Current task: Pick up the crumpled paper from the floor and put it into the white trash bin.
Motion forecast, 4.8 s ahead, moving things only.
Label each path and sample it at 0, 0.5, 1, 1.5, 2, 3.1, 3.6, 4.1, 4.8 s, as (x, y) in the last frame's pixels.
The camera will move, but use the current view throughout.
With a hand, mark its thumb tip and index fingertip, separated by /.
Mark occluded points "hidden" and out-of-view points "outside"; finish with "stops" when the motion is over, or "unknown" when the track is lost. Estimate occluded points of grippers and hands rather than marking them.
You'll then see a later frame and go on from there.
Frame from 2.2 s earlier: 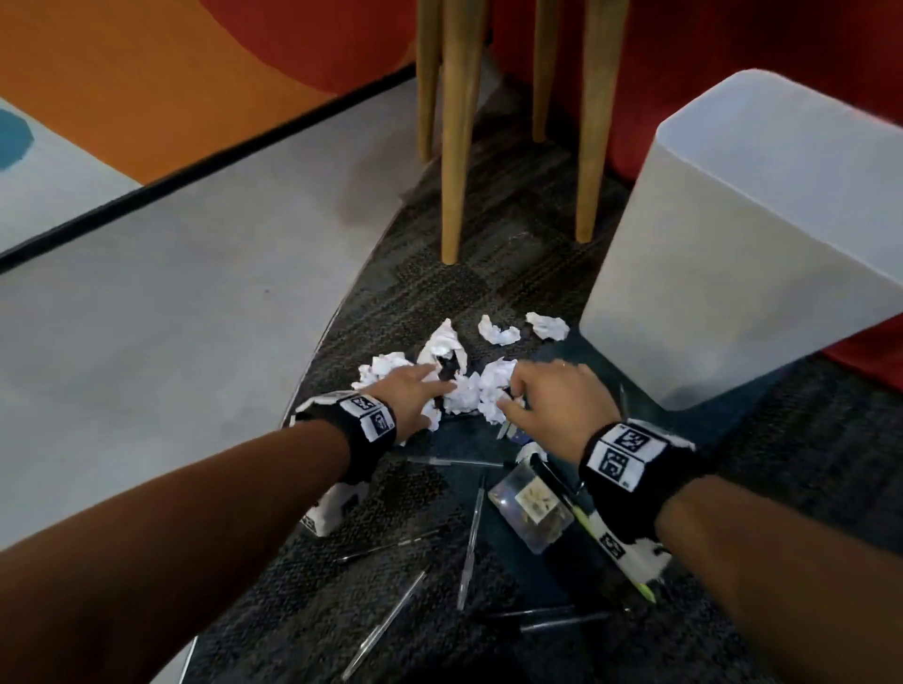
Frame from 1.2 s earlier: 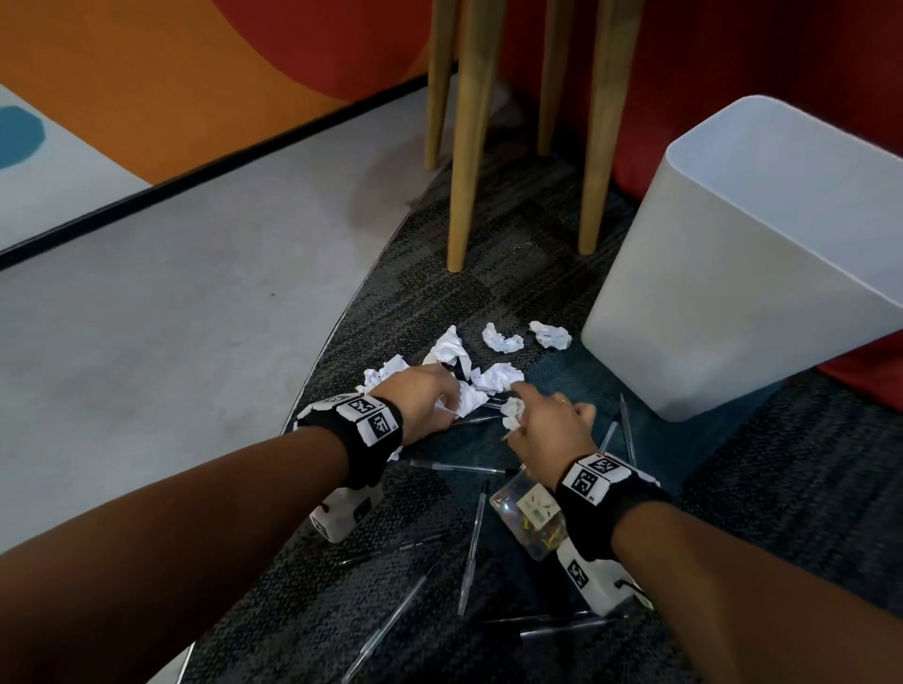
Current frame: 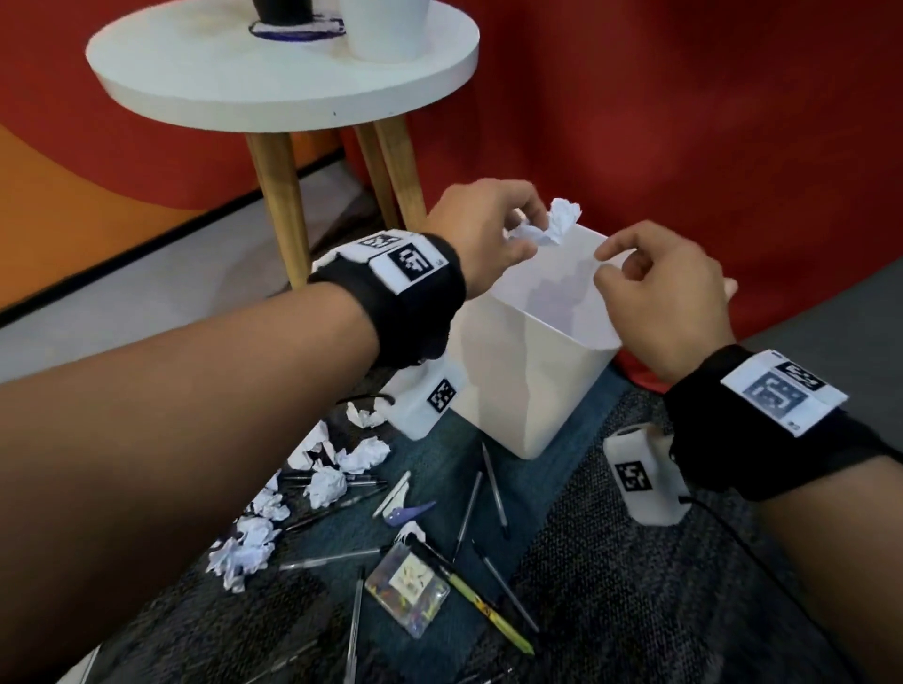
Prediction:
crumpled white paper: (326, 485) (326, 485) (326, 485) (323, 494) (331, 500) (391, 230) (517, 263) hidden hidden
crumpled white paper: (364, 454) (364, 454) (364, 454) (362, 472) (396, 460) hidden hidden hidden hidden
left hand: (535, 242)/(542, 227) (448, 334)/(451, 335) (271, 531)/(272, 508) (299, 527)/(335, 494) (320, 507)/(327, 492) (413, 249)/(397, 209) (519, 273)/(529, 216) (381, 258)/(381, 246) (289, 479)/(291, 467)
right hand: (613, 265)/(601, 258) (547, 277)/(542, 268) (361, 476)/(362, 456) (381, 488)/(358, 446) (393, 469)/(404, 459) (537, 286)/(560, 265) (558, 255)/(568, 229) (445, 273)/(445, 261) (407, 417)/(390, 393)

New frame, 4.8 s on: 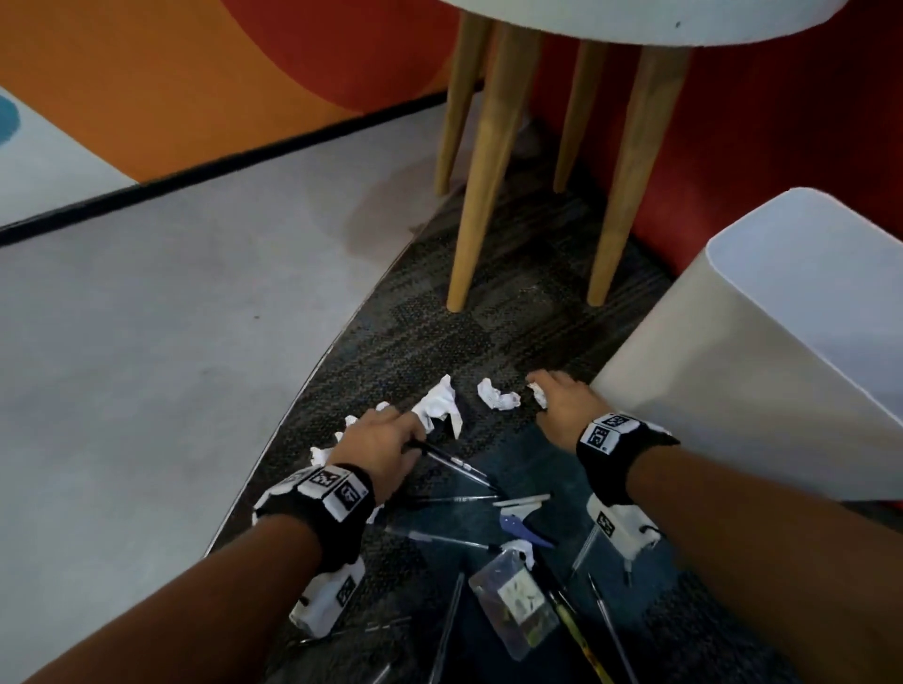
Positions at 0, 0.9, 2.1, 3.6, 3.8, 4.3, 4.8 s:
crumpled white paper: (538, 394) (600, 397) hidden hidden hidden hidden hidden
crumpled white paper: (497, 396) (529, 387) hidden hidden hidden hidden hidden
crumpled white paper: (439, 405) (439, 405) hidden (429, 410) (449, 428) (474, 400) (733, 231)
crumpled white paper: (379, 426) (379, 426) (379, 426) (379, 426) (379, 426) (396, 420) (567, 298)
left hand: (418, 448)/(421, 434) (513, 397)/(533, 394) (866, 290)/(889, 279) (354, 424)/(397, 405) (364, 416)/(406, 398) (384, 414)/(403, 407) (553, 315)/(568, 293)
right hand: (544, 414)/(528, 379) (581, 416)/(562, 375) outside (471, 426)/(421, 396) (467, 431)/(447, 414) (485, 389)/(478, 382) (759, 228)/(757, 215)

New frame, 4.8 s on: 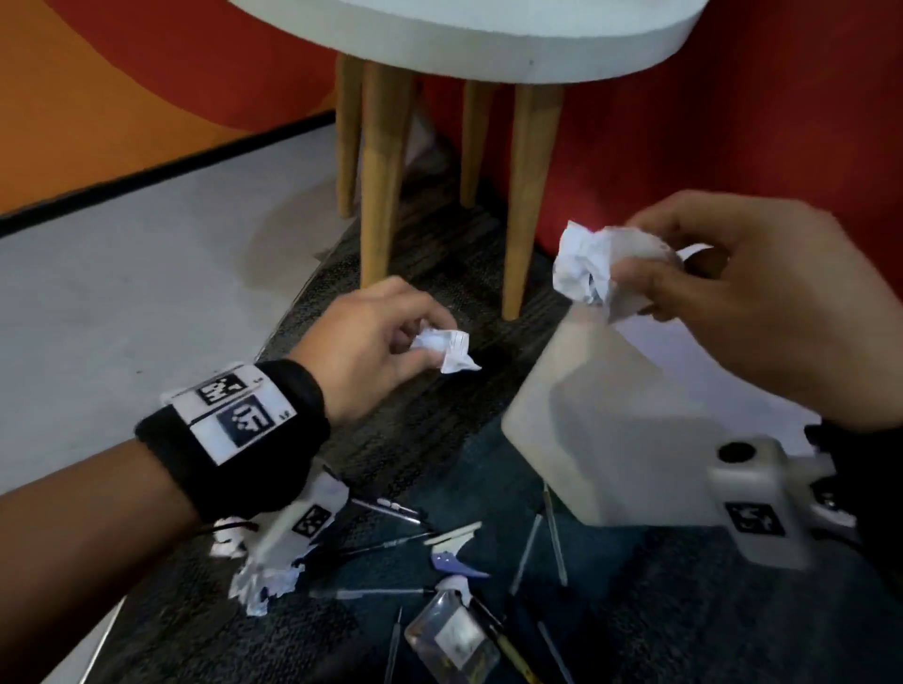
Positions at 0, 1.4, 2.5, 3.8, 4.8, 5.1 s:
crumpled white paper: hidden (233, 513) (283, 499) (744, 304) hidden hidden
crumpled white paper: (303, 516) (303, 516) (365, 487) hidden hidden hidden
left hand: (446, 356)/(459, 332) (339, 406)/(340, 406) (278, 511)/(302, 486) (719, 318)/(739, 277) (231, 470)/(261, 461) (217, 551)/(254, 513)
right hand: (617, 267)/(614, 253) (408, 458)/(416, 416) (373, 493)/(358, 484) (734, 371)/(731, 335) (308, 544)/(306, 532) (277, 563)/(248, 525)

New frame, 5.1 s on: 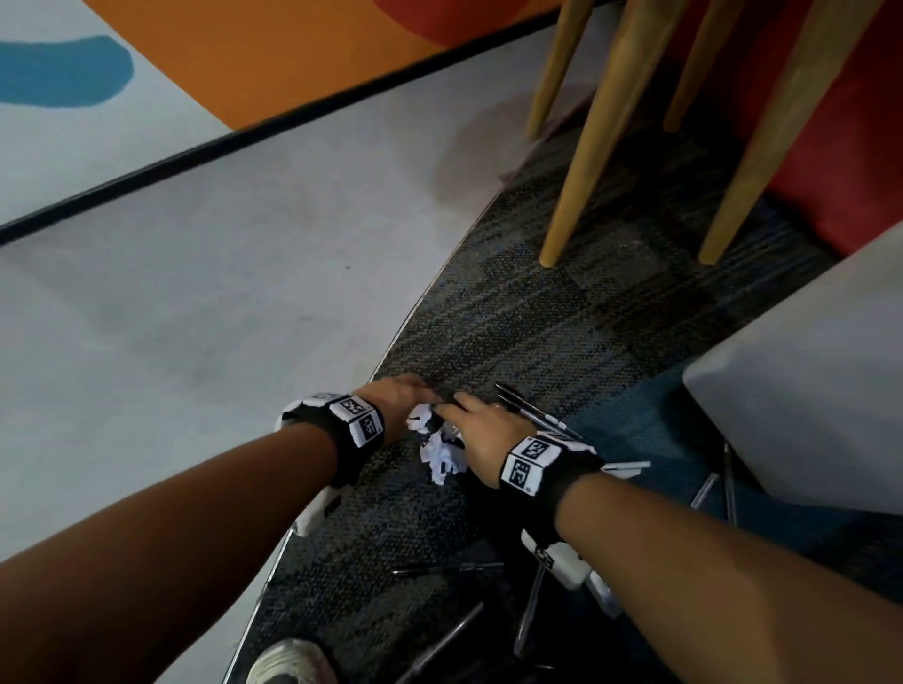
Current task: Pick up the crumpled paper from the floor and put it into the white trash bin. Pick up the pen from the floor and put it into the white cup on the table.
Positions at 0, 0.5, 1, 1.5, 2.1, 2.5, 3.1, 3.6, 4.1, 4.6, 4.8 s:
crumpled white paper: (420, 417) (441, 375) outside outside hidden hidden hidden hidden hidden hidden hidden
crumpled white paper: (451, 432) (527, 397) outside hidden hidden hidden hidden hidden hidden hidden hidden
crumpled white paper: (435, 458) (435, 458) (435, 458) (435, 458) (435, 458) (435, 458) (418, 445) (493, 373) outside outside outside
crumpled white paper: (454, 460) (454, 460) (454, 460) (454, 460) (454, 460) (454, 460) (446, 454) (547, 395) outside hidden hidden
left hand: (413, 423)/(439, 402) (440, 382)/(445, 371) (802, 286)/(811, 259) outside (566, 372)/(577, 359) (441, 470)/(450, 426) (403, 438)/(407, 430) (480, 372)/(476, 367) outside/(883, 216) outside outside
right hand: (463, 445)/(438, 409) (532, 401)/(515, 385) outside outside (802, 371)/(773, 361) (513, 478)/(519, 458) (447, 464)/(459, 452) (546, 405)/(555, 388) outside outside outside

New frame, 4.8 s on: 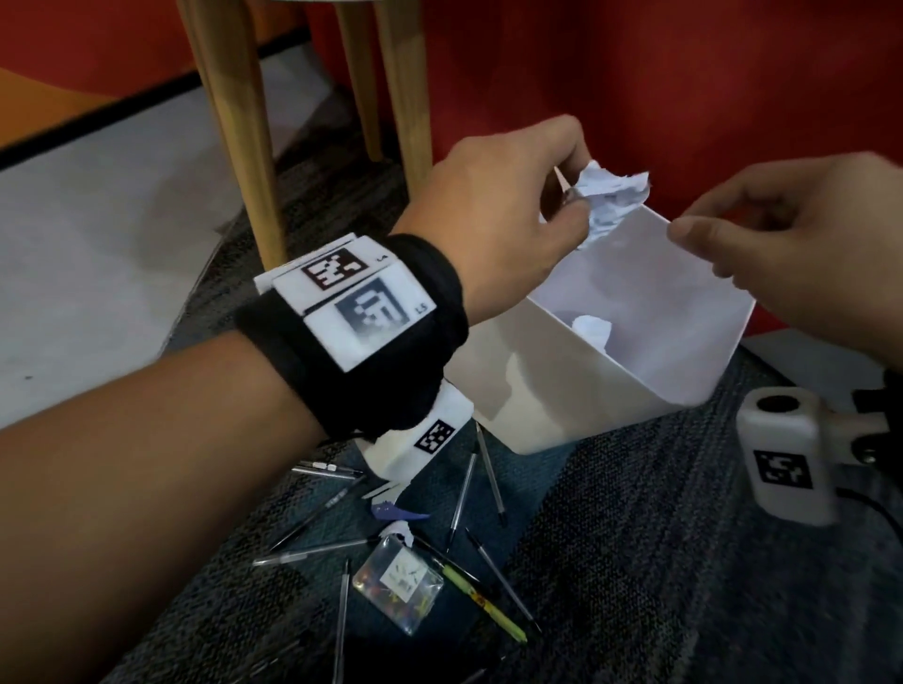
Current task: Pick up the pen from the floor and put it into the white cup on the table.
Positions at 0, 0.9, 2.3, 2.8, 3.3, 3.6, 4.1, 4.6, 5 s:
small white paper scrap: (398, 532) (390, 532) (560, 194) hidden hidden hidden hidden hidden hidden
clear pen with black cap: (325, 474) (325, 474) (325, 474) (327, 474) (289, 491) (247, 432) (234, 220) outside hidden
clear pen with black cap: (327, 467) (327, 467) (327, 467) (327, 467) (327, 467) (318, 472) (329, 423) outside outside
left hand: (588, 196)/(582, 188) (317, 452)/(326, 448) (305, 524)/(316, 501) (287, 486)/(288, 472) (248, 494)/(247, 492) (244, 440)/(237, 425) (219, 208)/(201, 126) unknown
right hand: (678, 204)/(675, 218) (408, 531)/(396, 529) (515, 196)/(540, 182) (326, 247)/(358, 243) (310, 456)/(314, 449) (344, 461)/(340, 460) (334, 455)/(325, 423) unknown

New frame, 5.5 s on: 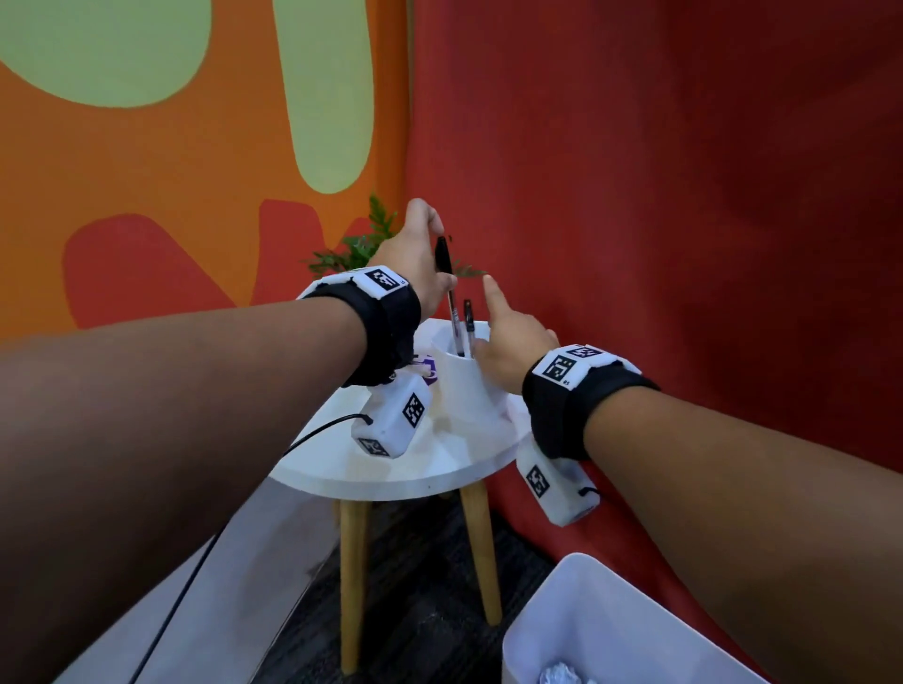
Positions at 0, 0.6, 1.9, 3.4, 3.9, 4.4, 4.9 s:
clear pen with black cap: (450, 293) (459, 329) (459, 329) (459, 329) (459, 329) (459, 329) hidden
clear pen with black cap: hidden hidden outside (422, 309) (455, 272) (451, 329) hidden
clear pen: hidden hidden outside (478, 312) hidden hidden hidden
left hand: (455, 277)/(438, 236) (454, 324)/(448, 310) outside (419, 297)/(414, 264) (455, 243)/(446, 206) (471, 316)/(465, 291) (455, 678)/(470, 669)
right hand: (481, 337)/(490, 272) (468, 376)/(474, 354) outside (487, 331)/(482, 325) (489, 367)/(477, 329) (449, 505)/(424, 494) outside

